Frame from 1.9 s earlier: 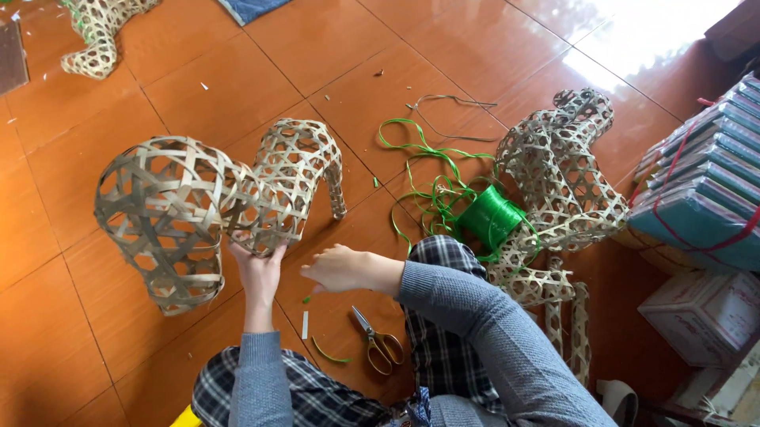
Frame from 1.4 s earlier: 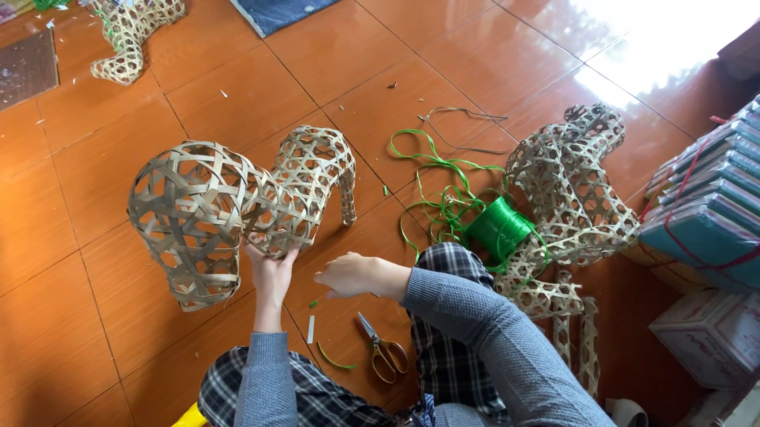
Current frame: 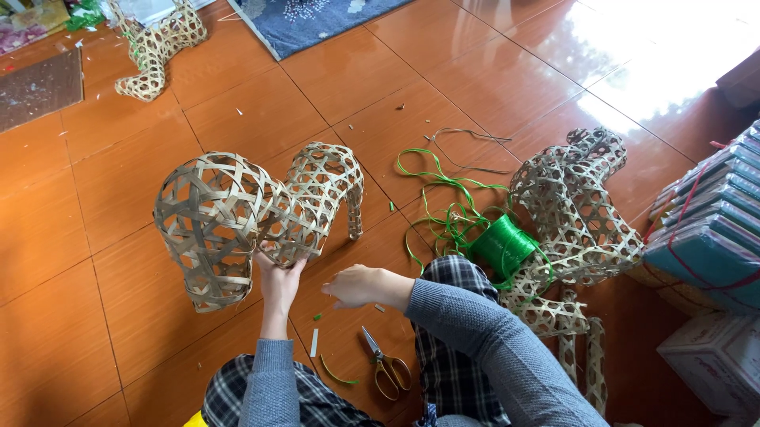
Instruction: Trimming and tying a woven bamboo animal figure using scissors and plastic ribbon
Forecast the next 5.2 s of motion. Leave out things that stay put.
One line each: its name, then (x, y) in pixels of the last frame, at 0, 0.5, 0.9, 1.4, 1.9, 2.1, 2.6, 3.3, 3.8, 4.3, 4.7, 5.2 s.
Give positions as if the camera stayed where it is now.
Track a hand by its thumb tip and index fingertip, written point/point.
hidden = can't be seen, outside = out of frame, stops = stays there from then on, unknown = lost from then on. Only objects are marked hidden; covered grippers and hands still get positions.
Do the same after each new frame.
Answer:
large woven bamboo horse figure: (275, 221) (274, 221) (273, 221) (272, 220) (272, 221) (275, 221) (274, 221) (278, 220) (279, 222) (282, 220) (273, 223) (231, 220)
left hand: (306, 256)/(266, 245) (307, 256)/(267, 246) (306, 257)/(266, 248) (306, 255)/(266, 247) (304, 261)/(266, 251) (306, 259)/(269, 250) (308, 261)/(272, 255) (312, 258)/(275, 256) (310, 257)/(275, 255) (311, 258)/(275, 252) (311, 254)/(267, 253) (275, 244)/(237, 236)
right hand: (334, 307)/(328, 292) (333, 307)/(328, 293) (333, 309)/(328, 294) (335, 310)/(328, 296) (334, 310)/(330, 298) (336, 309)/(329, 296) (335, 309)/(327, 294) (334, 310)/(327, 297) (333, 308)/(326, 295) (331, 309)/(326, 295) (329, 308)/(324, 295) (358, 252)/(343, 243)

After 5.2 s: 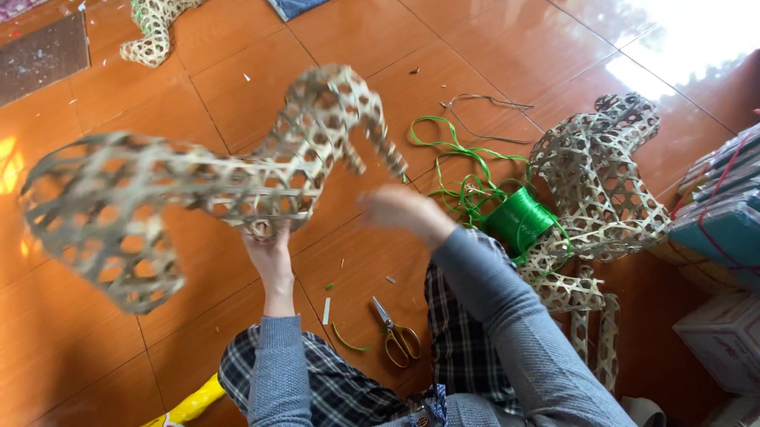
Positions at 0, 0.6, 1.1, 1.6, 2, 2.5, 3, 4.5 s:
large woven bamboo horse figure: (243, 190) (229, 189) (225, 190) (217, 203) (240, 192) (251, 188) (248, 187) (256, 195)
left hand: (288, 215)/(250, 207) (246, 222)/(226, 212) (242, 228)/(214, 220) (248, 223)/(214, 228) (278, 223)/(232, 212) (287, 227)/(242, 214) (287, 224)/(242, 211) (289, 229)/(251, 218)
right hand: (372, 224)/(357, 215) (435, 159)/(444, 120) (440, 170)/(447, 150) (416, 176)/(416, 162) (399, 185)/(397, 173) (393, 189)/(392, 176) (388, 193)/(386, 181) (382, 202)/(379, 187)

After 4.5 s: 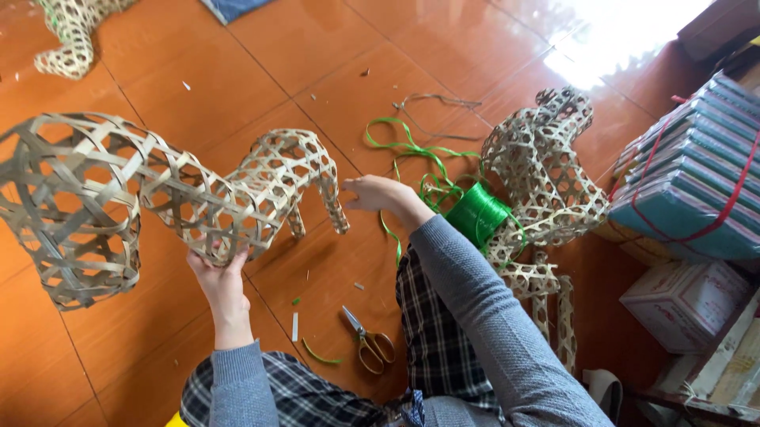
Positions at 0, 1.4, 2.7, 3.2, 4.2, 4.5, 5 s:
large woven bamboo horse figure: (208, 211) (223, 208) (221, 205) (220, 206) (211, 213) (204, 215) (200, 214)
left hand: (248, 243)/(204, 236) (263, 246)/(219, 232) (256, 249)/(215, 235) (256, 250)/(215, 235) (250, 250)/(204, 242) stops
right hand: (345, 206)/(341, 191) (342, 210)/(338, 196) (401, 108)/(426, 82) (393, 114)/(415, 84) (355, 194)/(361, 186) (353, 188)/(352, 175) (375, 192)/(366, 175)

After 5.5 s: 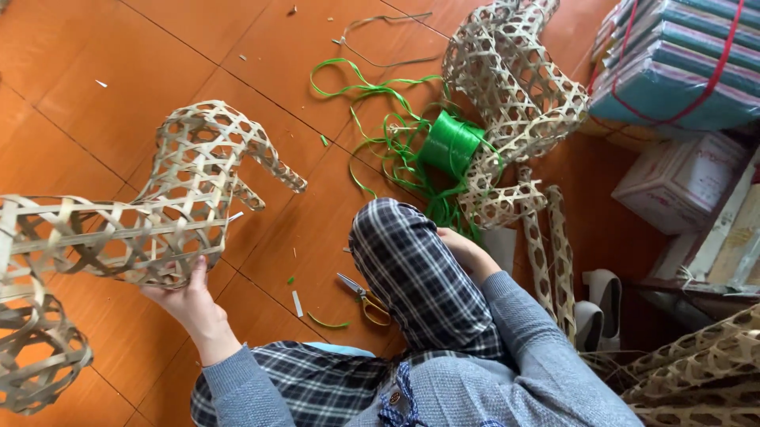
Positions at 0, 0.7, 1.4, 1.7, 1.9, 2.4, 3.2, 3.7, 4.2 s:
large woven bamboo horse figure: (160, 237) (149, 233) (157, 234) (157, 231) (159, 231) (148, 225) (154, 236) (152, 234) (146, 234)
left hand: (204, 253)/(144, 262) (207, 253)/(156, 258) (216, 252)/(148, 256) (215, 253)/(153, 254) (214, 256)/(160, 256) (204, 259)/(161, 263) stops
right hand: (418, 237)/(413, 236) (460, 217)/(455, 223) (454, 210)/(444, 219) (456, 219)/(451, 222) (458, 223)/(454, 225) (460, 223)/(455, 225) (503, 237)/(494, 243) (558, 262)/(556, 256) (567, 254)/(568, 249)

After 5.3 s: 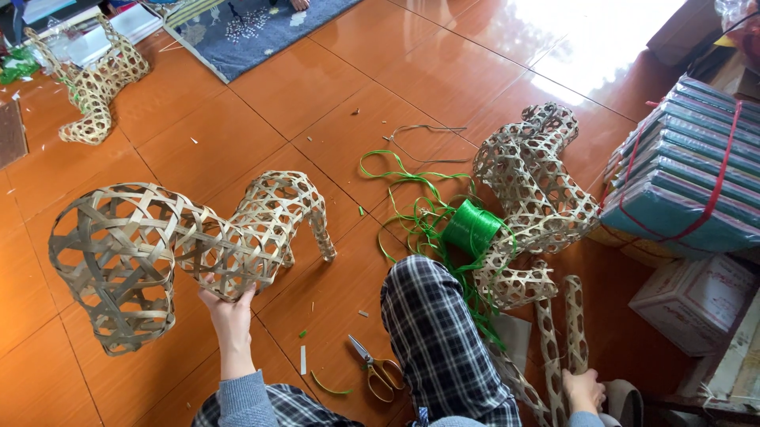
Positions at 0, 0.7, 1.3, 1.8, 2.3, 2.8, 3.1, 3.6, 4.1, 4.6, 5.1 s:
large woven bamboo horse figure: (214, 249) (211, 250) (160, 278) (150, 285) (160, 279) (129, 293) (180, 280) (275, 255) stops
narrow woven bamboo tube: (577, 356) (593, 343) (593, 316) (560, 310) (542, 273) (349, 217) (290, 230) (268, 244) (254, 298) (207, 271) (242, 295)
left hand: (252, 284)/(215, 277) (248, 283)/(213, 276) (204, 296)/(158, 296) (201, 291)/(144, 311) (206, 288)/(162, 303) (160, 303)/(168, 306) (195, 289)/(212, 290) (267, 258)/(272, 269) (258, 262)/(256, 264) (232, 268)/(218, 268) (177, 295)/(161, 291)
right hand: (565, 368)/(589, 376) (580, 349)/(601, 365) (580, 318)/(606, 320) (551, 314)/(567, 316) (529, 266)/(545, 260) (346, 242)/(332, 224) (303, 245)/(292, 242) (287, 264)/(277, 263) (284, 314)/(269, 318) (310, 294)/(293, 257) (345, 291)/(323, 266)

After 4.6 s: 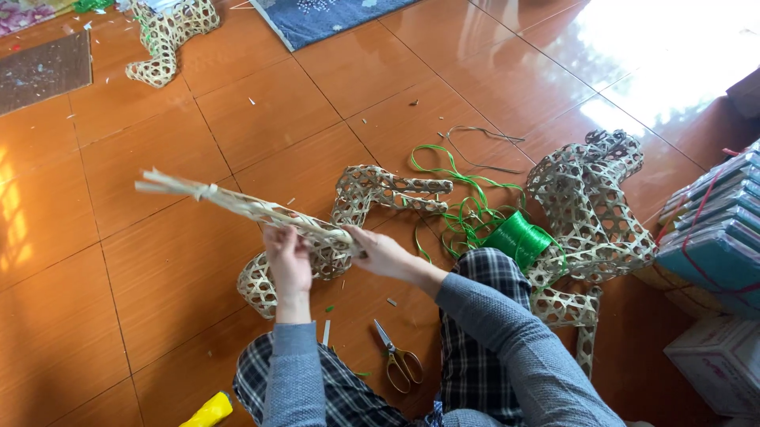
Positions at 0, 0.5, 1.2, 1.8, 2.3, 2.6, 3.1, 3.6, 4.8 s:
narrow woven bamboo tube: (279, 217) (307, 249) (346, 254) (339, 264) (347, 269) (343, 276) (347, 264) (342, 267) (329, 254)
left hand: (288, 223)/(274, 220) (237, 236)/(223, 230) (326, 229)/(319, 209) (324, 230)/(324, 213) (330, 228)/(330, 209) (324, 227)/(330, 212) (330, 230)/(335, 215) (332, 222)/(342, 218) (338, 235)/(341, 222)
right hand: (352, 264)/(343, 225) (383, 268)/(366, 240) (345, 262)/(341, 242) (336, 235)/(333, 228) (337, 230)/(339, 225) (337, 235)/(339, 232) (340, 232)/(344, 230) (349, 244)/(352, 239) (361, 246)/(356, 234)

